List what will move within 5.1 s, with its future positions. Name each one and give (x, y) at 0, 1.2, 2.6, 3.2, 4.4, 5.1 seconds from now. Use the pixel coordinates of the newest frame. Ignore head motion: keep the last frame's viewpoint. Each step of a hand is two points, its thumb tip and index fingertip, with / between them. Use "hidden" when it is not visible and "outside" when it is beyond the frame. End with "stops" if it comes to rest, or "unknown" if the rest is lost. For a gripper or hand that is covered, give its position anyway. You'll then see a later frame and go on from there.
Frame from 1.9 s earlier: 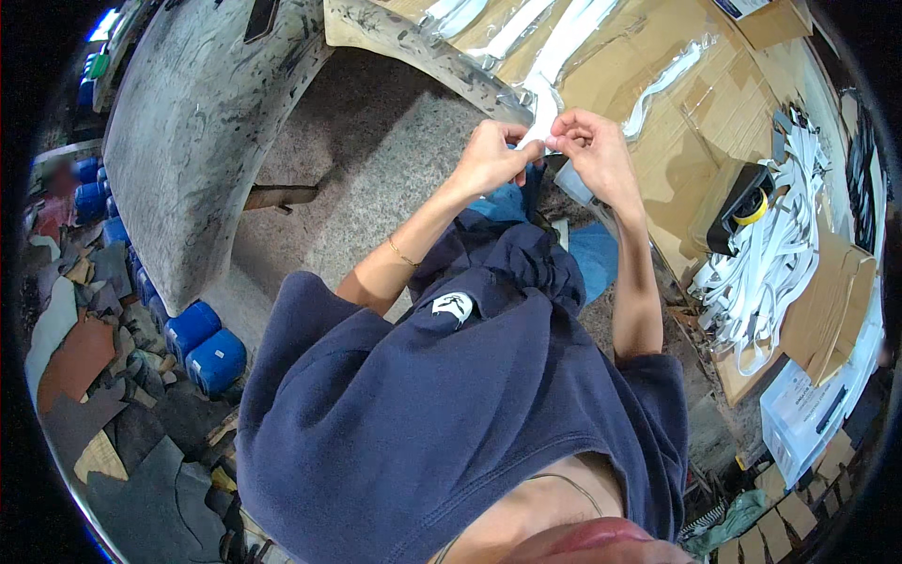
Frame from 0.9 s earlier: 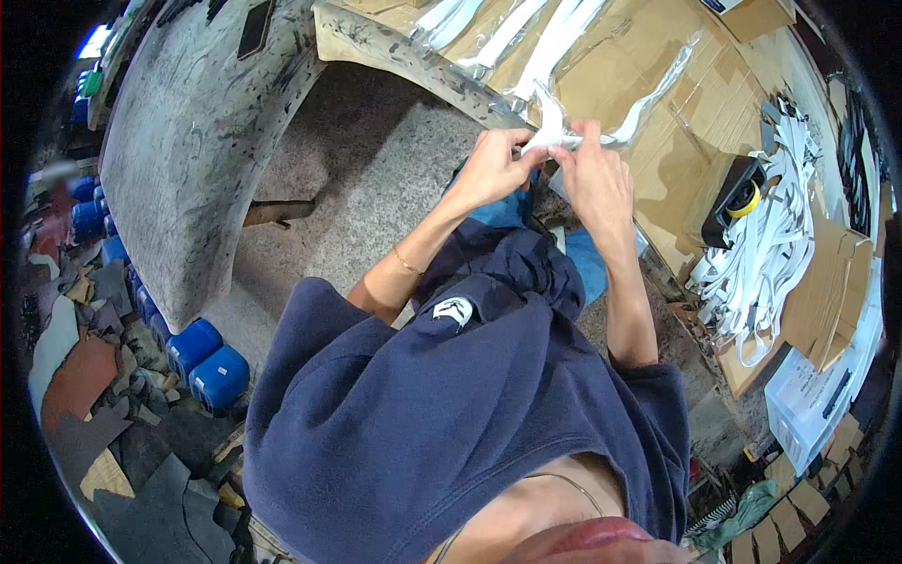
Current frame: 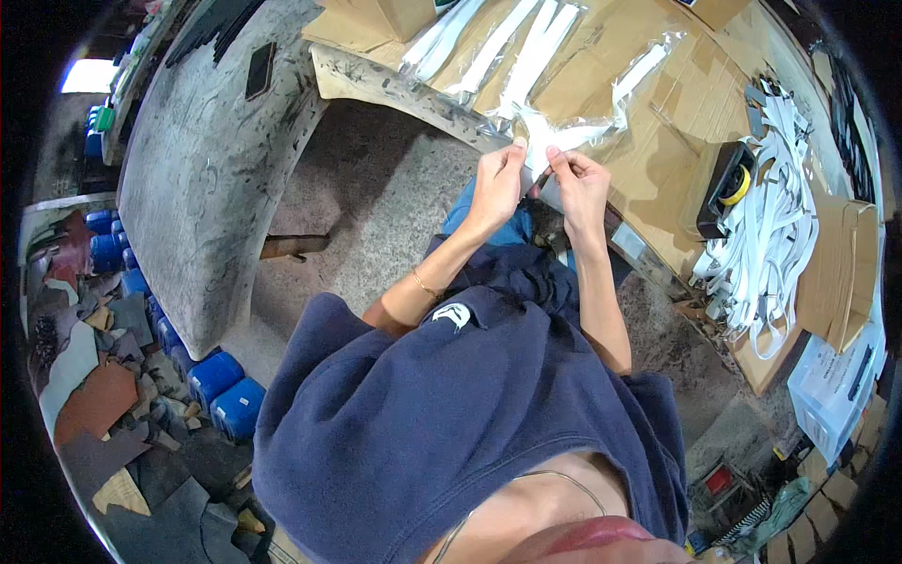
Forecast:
white suspenders in clear plastic sleeves: (541, 137) (624, 61) (691, 8) outside hidden (725, 66)
left hand: (528, 145)/(538, 171) (612, 89)/(614, 66) (675, 16)/(676, 14) unknown
right hand: (550, 149)/(545, 165) (635, 41)/(625, 17) unknown

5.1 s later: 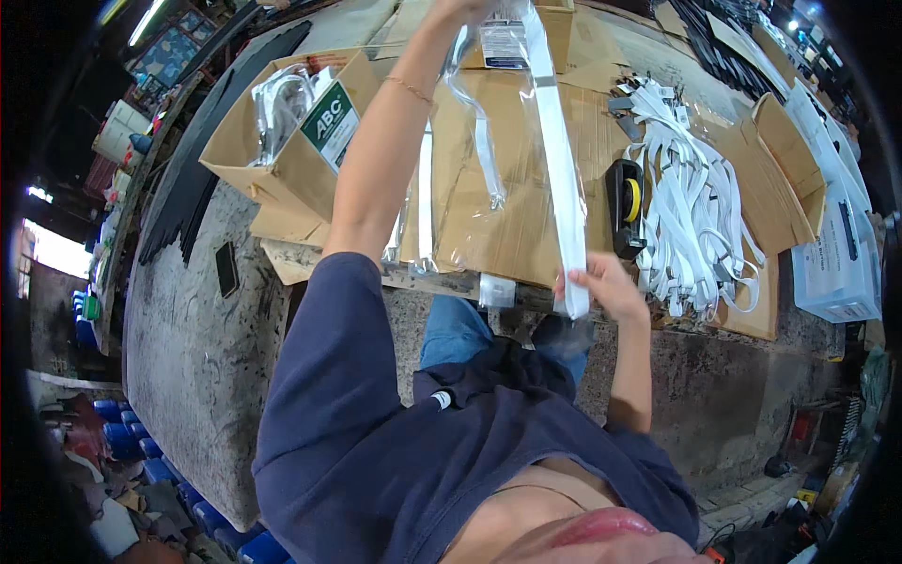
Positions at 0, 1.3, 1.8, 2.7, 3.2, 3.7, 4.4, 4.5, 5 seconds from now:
white suspenders in clear plastic sleeves: (551, 120) (553, 214) (556, 227) (553, 233) (552, 231) (554, 231) (549, 213) stops
left hand: outside (526, 247)/(530, 232) (547, 321)/(572, 301) (551, 324)/(553, 311) (552, 286)/(540, 259) (553, 289)/(554, 277) stops
right hand: (567, 274)/(561, 277) (575, 337)/(582, 322) (583, 356)/(574, 341) (566, 323)/(566, 307) (558, 271)/(558, 266) (565, 267)/(569, 264) (638, 228)/(635, 234) (637, 229)/(634, 235) (642, 248)/(647, 240)

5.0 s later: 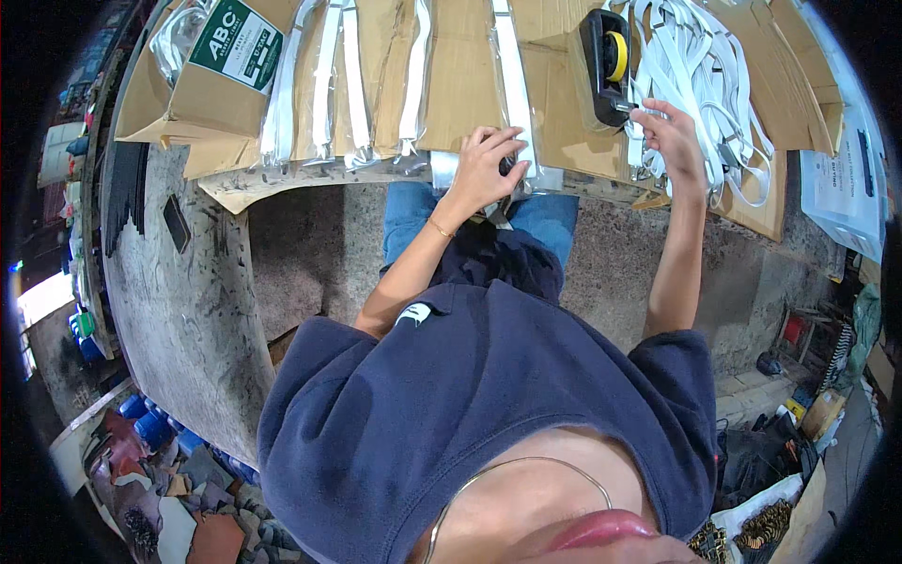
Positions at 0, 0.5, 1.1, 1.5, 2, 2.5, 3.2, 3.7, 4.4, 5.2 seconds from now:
white suspenders in clear plastic sleeves: (512, 78) (513, 80) (512, 77) (515, 82) (512, 84) (513, 72) (513, 67) (510, 60) (506, 41) (430, 51)
left hand: (524, 165)/(524, 148) (523, 165)/(522, 146) (523, 165)/(523, 147) (524, 165)/(523, 146) (524, 167)/(523, 145) (528, 166)/(524, 148) (529, 168)/(525, 148) (527, 169)/(524, 150) (524, 167)/(523, 148) (405, 186)/(403, 176)
right hand: (632, 114)/(637, 105) (626, 123)/(632, 117) (624, 131)/(624, 100) (562, 126)/(562, 115) (549, 112)/(548, 111) (524, 109)/(524, 115) (524, 114)/(526, 111) (522, 115)/(536, 92) (522, 123)/(537, 93) outside/(452, 2)

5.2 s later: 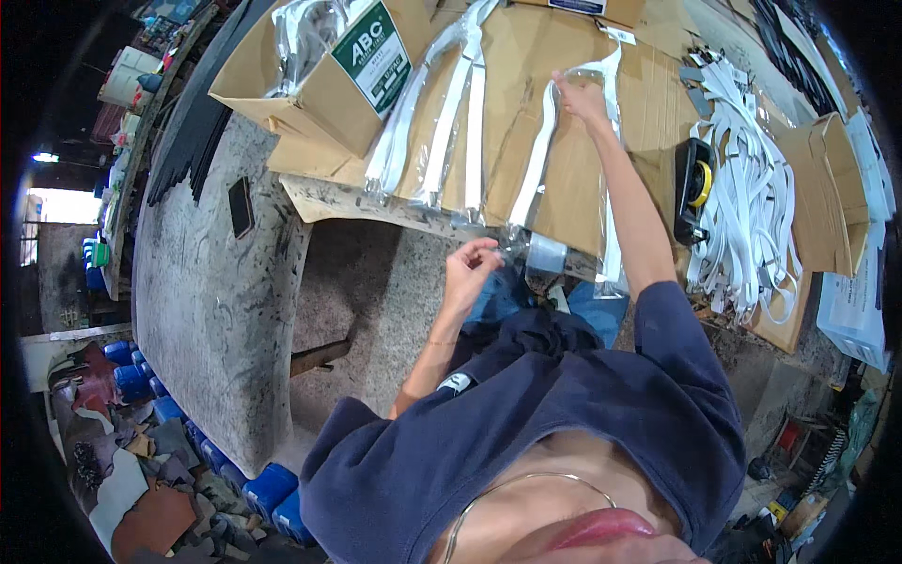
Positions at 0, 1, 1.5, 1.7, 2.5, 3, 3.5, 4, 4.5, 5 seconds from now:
white suspenders in clear plastic sleeves: (545, 134) (617, 75) (579, 72) (572, 73) (555, 109) (531, 158) (534, 155) (529, 161) (535, 151) (537, 151)
left hand: (497, 255)/(496, 245) (573, 144)/(560, 109) (571, 75)/(566, 83) (562, 83)/(553, 88) (490, 241)/(482, 216) (458, 293)/(463, 268) (455, 277)/(468, 262) (459, 280)/(464, 274) (511, 214)/(510, 205) (502, 210)/(507, 199)
right hand: (552, 77)/(566, 88) (600, 69)/(612, 75) (593, 49)/(587, 56) (587, 48)/(582, 53) (582, 67)/(596, 54) (532, 154)/(527, 134) (496, 261)/(488, 241) (491, 263)/(486, 248) (523, 215)/(525, 208) (529, 196)/(533, 192)

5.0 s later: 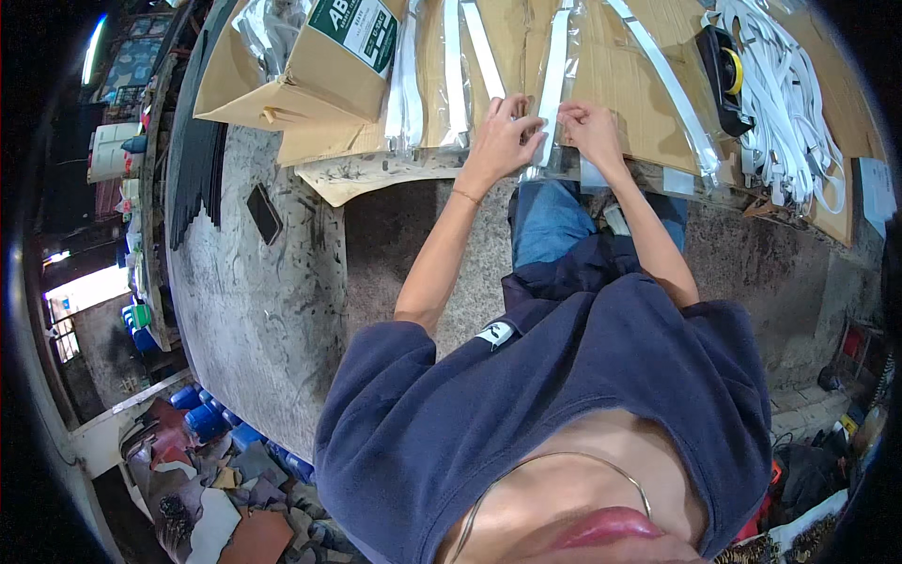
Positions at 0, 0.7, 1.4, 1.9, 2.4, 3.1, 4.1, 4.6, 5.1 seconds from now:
white suspenders in clear plastic sleeves: (555, 68) (553, 80) (545, 66) (557, 45) (556, 43) (554, 50) (555, 66) stops
right hand: (561, 116)/(563, 112) (541, 201)/(536, 185) (678, 134)/(676, 124) (741, 111)/(740, 118) (748, 114)/(744, 111) (743, 135)/(745, 126) (627, 95)/(625, 96) (566, 96)/(561, 101) (561, 102)/(564, 103)

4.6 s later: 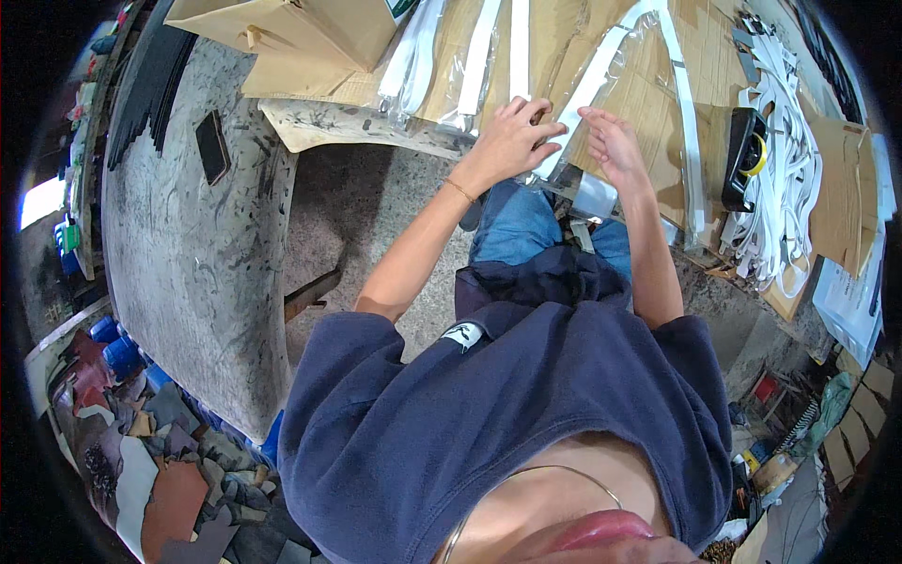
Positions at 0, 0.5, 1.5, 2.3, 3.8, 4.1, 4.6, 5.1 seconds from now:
white suspenders in clear plastic sleeves: (595, 73) (595, 75) (630, 22) (715, 20) hidden hidden hidden hidden
left hand: (557, 148)/(562, 132) (557, 149)/(564, 132) (546, 151)/(562, 125) (594, 121)/(601, 81) unknown
right hand: (587, 111)/(578, 112) (577, 113)/(578, 113) (590, 99)/(597, 85) unknown

